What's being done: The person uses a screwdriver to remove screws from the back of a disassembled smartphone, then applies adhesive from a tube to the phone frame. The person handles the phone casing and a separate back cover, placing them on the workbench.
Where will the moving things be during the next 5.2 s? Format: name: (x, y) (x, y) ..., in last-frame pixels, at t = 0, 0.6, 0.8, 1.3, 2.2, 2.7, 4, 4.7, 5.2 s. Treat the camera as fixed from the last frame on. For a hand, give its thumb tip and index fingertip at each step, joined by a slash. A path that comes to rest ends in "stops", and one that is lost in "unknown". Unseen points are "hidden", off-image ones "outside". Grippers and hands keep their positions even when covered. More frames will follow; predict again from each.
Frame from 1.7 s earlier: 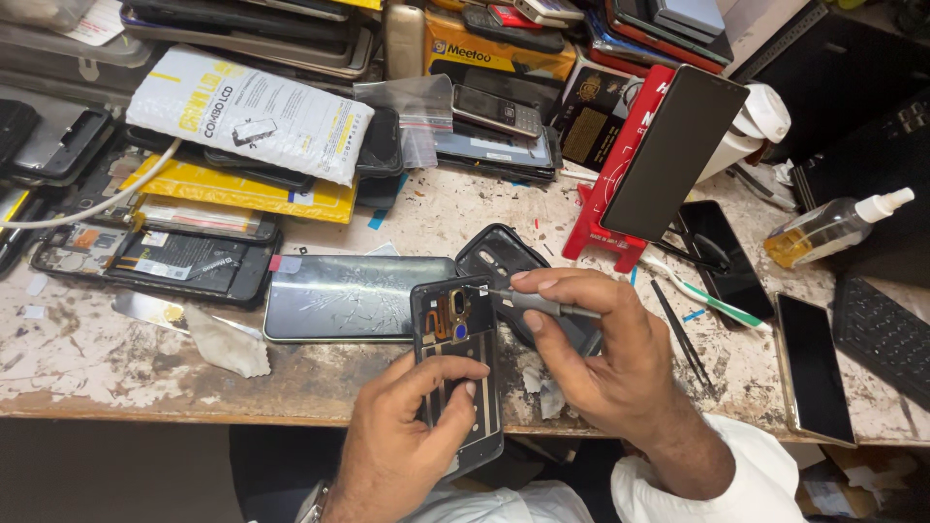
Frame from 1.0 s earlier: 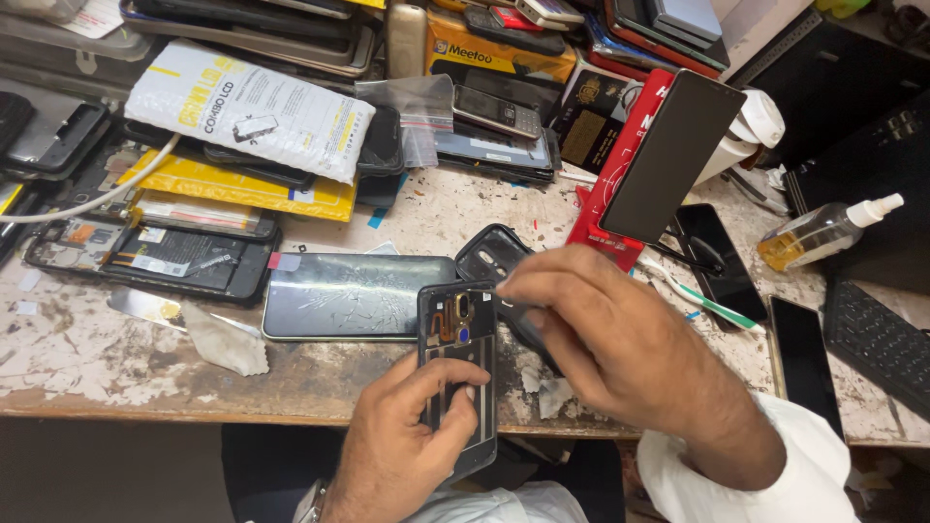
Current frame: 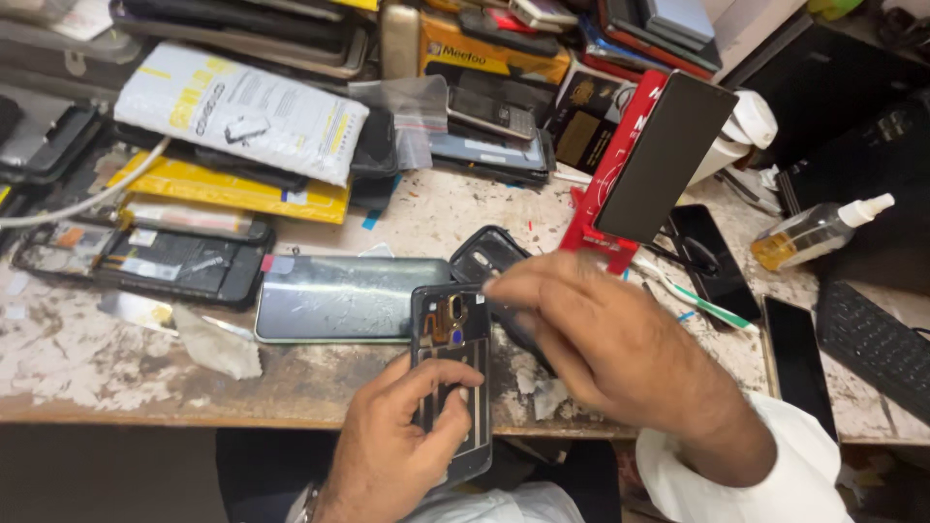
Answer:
black smartphone with exposed back: (452, 381) (452, 381) (450, 381) (448, 382) (445, 383) (426, 388) (448, 375) stops
small silver screwdriver: (504, 302) (504, 304) (505, 303) (509, 297) (577, 269) (597, 306) (559, 358) (555, 375) (545, 379)
left hand: (459, 400)/(472, 379) (457, 400)/(471, 379) (456, 401)/(469, 379) (455, 401)/(468, 379) (451, 405)/(463, 384) (430, 401)/(443, 378) (475, 381)/(475, 357) (472, 385)/(471, 372) (472, 390)/(470, 374)
right hand: (516, 325)/(497, 279) (514, 328)/(496, 280) (516, 323)/(500, 279) (503, 310)/(509, 277) (578, 274)/(580, 256) (589, 311)/(592, 298) (572, 361)/(567, 343) (567, 378)/(569, 360) (554, 386)/(558, 369)

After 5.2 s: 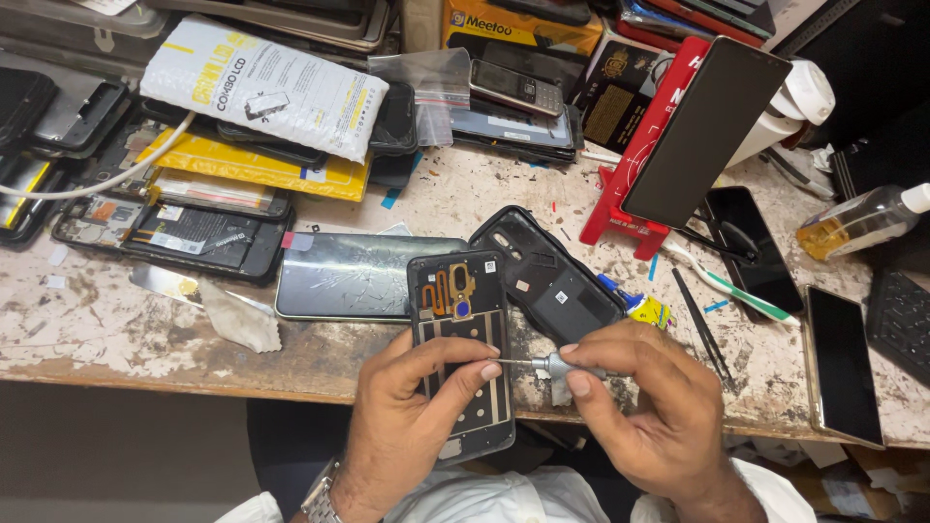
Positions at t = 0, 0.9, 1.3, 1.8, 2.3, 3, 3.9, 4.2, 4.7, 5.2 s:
small silver screwdriver: (564, 365) (564, 370) (564, 371) (539, 291) (523, 289) (528, 284) (520, 286) (520, 280) (521, 283) (627, 298)
left hand: (489, 372)/(488, 356) (492, 375)/(491, 359) (494, 376)/(494, 348) (489, 366)/(500, 333) (493, 371)/(502, 338) (489, 372)/(500, 341) (486, 372)/(498, 341) (483, 370)/(494, 341) (483, 374)/(495, 342) (466, 371)/(473, 339)
right hand: (573, 372)/(578, 355) (574, 384)/(574, 368) (575, 387)/(573, 368) (548, 310)/(548, 294) (529, 314)/(526, 284) (529, 306)/(548, 273) (522, 310)/(547, 281) (519, 295)/(550, 281) (517, 301)/(528, 270) (621, 301)/(622, 288)

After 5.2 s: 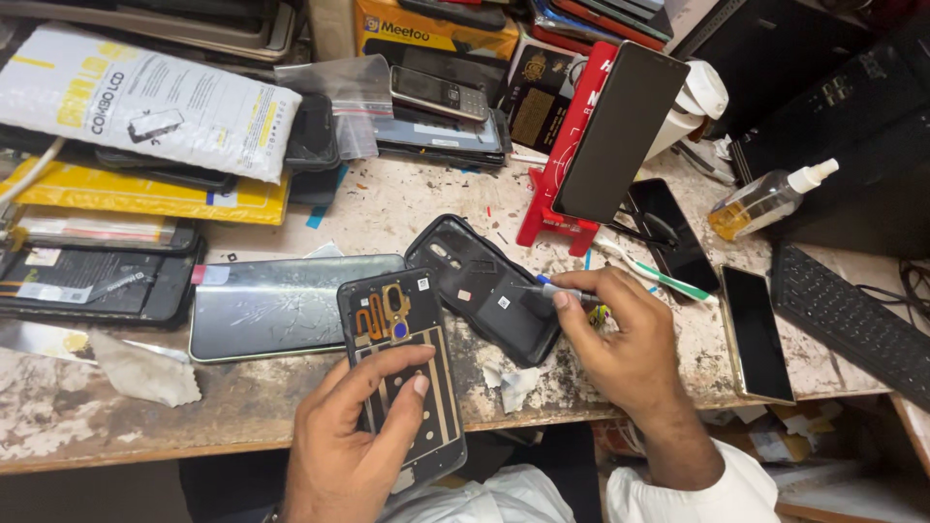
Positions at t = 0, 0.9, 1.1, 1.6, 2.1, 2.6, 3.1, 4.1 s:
black smartphone with exposed back: (403, 381) (414, 369) (415, 370) (415, 370) (414, 369) (413, 371) (417, 370) (430, 373)
small silver screwdriver: (567, 293) (534, 335) (515, 358) (516, 362) (513, 361) (513, 363) (519, 343) (459, 305)
left hand: (417, 387)/(421, 353) (434, 369)/(432, 333) (440, 372)/(438, 337) (438, 371)/(443, 352) (438, 371)/(439, 354) (438, 373)/(441, 358) (438, 373)/(441, 362) (455, 376)/(455, 371)
right hand: (561, 297)/(561, 284) (540, 340)/(540, 322) (524, 365)/(523, 343) (526, 369)/(525, 347) (524, 371)/(526, 349) (522, 373)/(521, 352) (529, 357)/(528, 334) (471, 322)/(465, 301)

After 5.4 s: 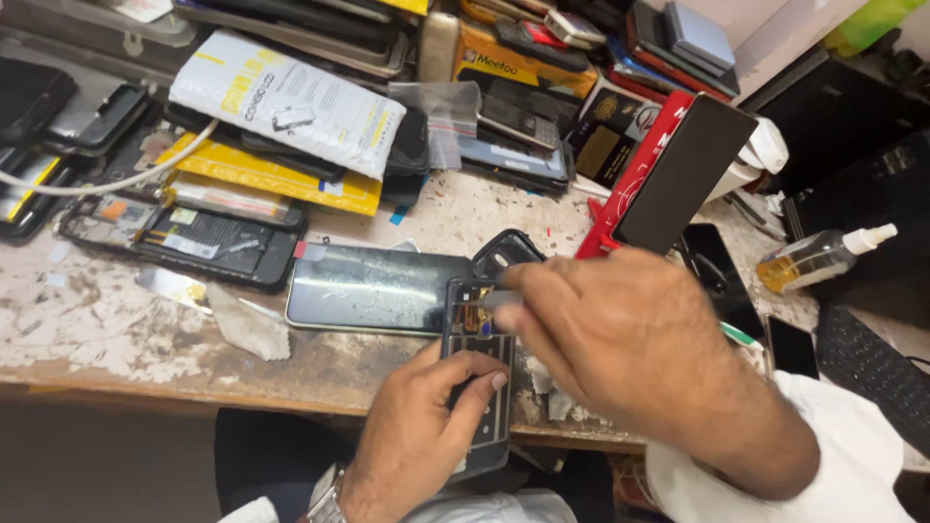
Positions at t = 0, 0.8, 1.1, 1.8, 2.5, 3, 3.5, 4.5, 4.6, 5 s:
black smartphone with exposed back: (475, 376) (473, 376) (474, 376) (465, 373) (455, 371) stops
small silver screwdriver: (504, 301) (500, 302) (498, 302) (609, 374) (539, 390) (536, 388) stops
left hand: (496, 379)/(499, 372) (491, 379)/(494, 372) (491, 378)/(496, 370) (472, 375)/(485, 366) (458, 377)/(477, 365) stops
right hand: (508, 318)/(539, 304) (505, 324)/(538, 305) (498, 331)/(516, 303) (615, 390)/(621, 363) (543, 404)/(557, 378) (540, 403)/(553, 377) stops

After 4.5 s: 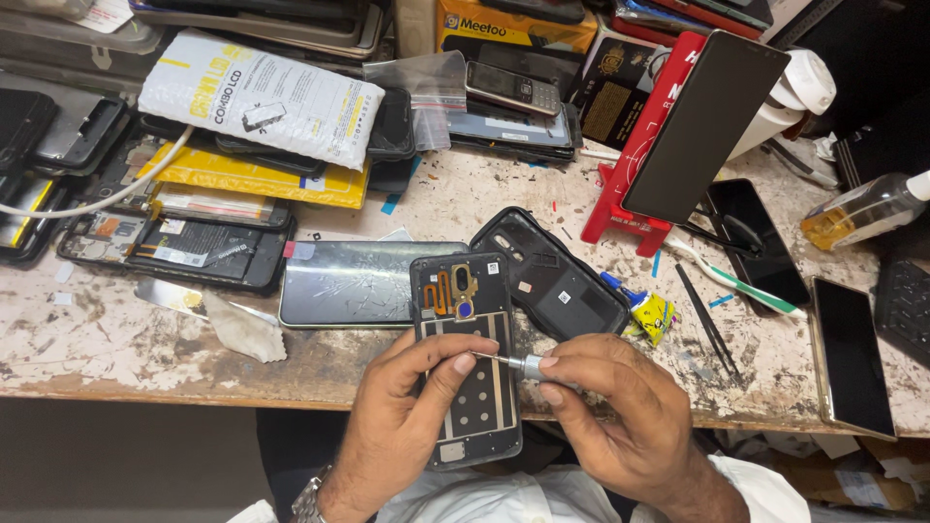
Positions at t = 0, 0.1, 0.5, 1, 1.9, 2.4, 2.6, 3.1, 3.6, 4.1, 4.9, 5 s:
black smartphone with exposed back: (466, 359) (465, 359) (465, 359) (463, 355) (432, 301) (428, 304) (428, 304) (431, 307) (436, 310) stops
small silver screwdriver: (541, 369) (541, 369) (542, 370) (565, 362) (601, 385) (599, 386) (599, 379) (569, 373) (559, 372) stops
left hand: (468, 361)/(488, 351) (468, 360)/(488, 352) (468, 361)/(486, 354) (463, 355)/(481, 317) (454, 349)/(434, 271) (451, 353)/(430, 270) (450, 352)/(430, 272) (455, 356)/(438, 277) (462, 363)/(449, 283) stops
right hand: (546, 384)/(556, 364) (548, 385)/(558, 365) (548, 385)/(558, 365) (572, 381)/(582, 361) (604, 400)/(614, 385) (603, 403)/(610, 385) (603, 395)/(610, 380) (577, 393)/(578, 376) (562, 398)/(562, 371) (575, 406)/(571, 363) (578, 415)/(563, 377) (562, 402)/(554, 361)

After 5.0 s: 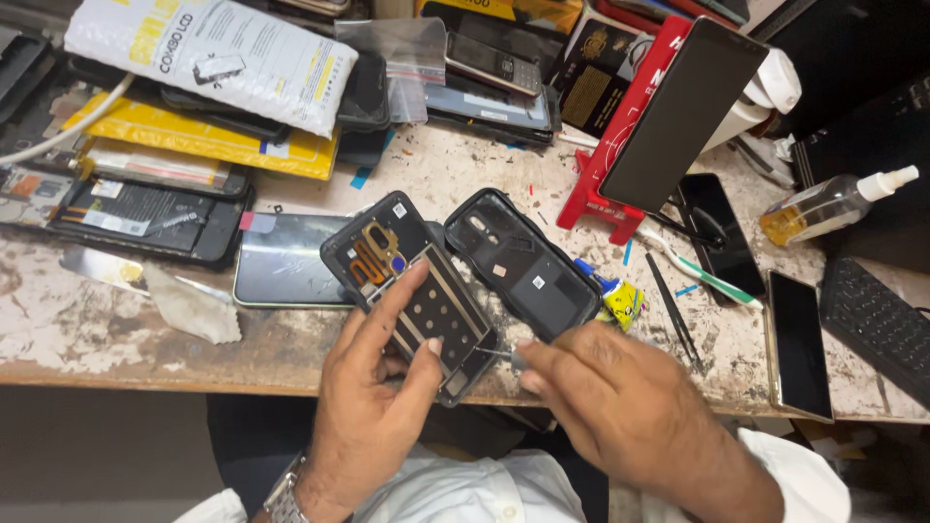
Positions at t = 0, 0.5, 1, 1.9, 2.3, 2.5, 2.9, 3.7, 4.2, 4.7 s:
black smartphone with exposed back: (411, 298) (412, 297) (411, 299) (407, 313) (395, 329) (397, 328) (416, 317) (426, 315) stops
small silver screwdriver: (526, 360) (523, 360) (524, 357) (629, 285) (618, 272) (602, 267) (618, 276) (549, 327) (533, 336) (530, 339)
left hand: (431, 351)/(420, 266) (430, 349)/(422, 263) (428, 347)/(420, 261) (415, 361)/(410, 283) (409, 357)/(405, 294) (412, 358)/(407, 291) (416, 367)/(422, 278) (451, 334)/(456, 317) (451, 336)/(456, 325) (448, 336)/(454, 328)
right hand: (531, 388)/(525, 347) (537, 387)/(526, 353) (533, 382)/(520, 342) (623, 293)/(635, 278) (607, 274)/(615, 262) (597, 271)/(601, 257) (618, 283)/(628, 266) (558, 345)/(583, 326) (538, 353)/(558, 332) (535, 355)/(556, 337)

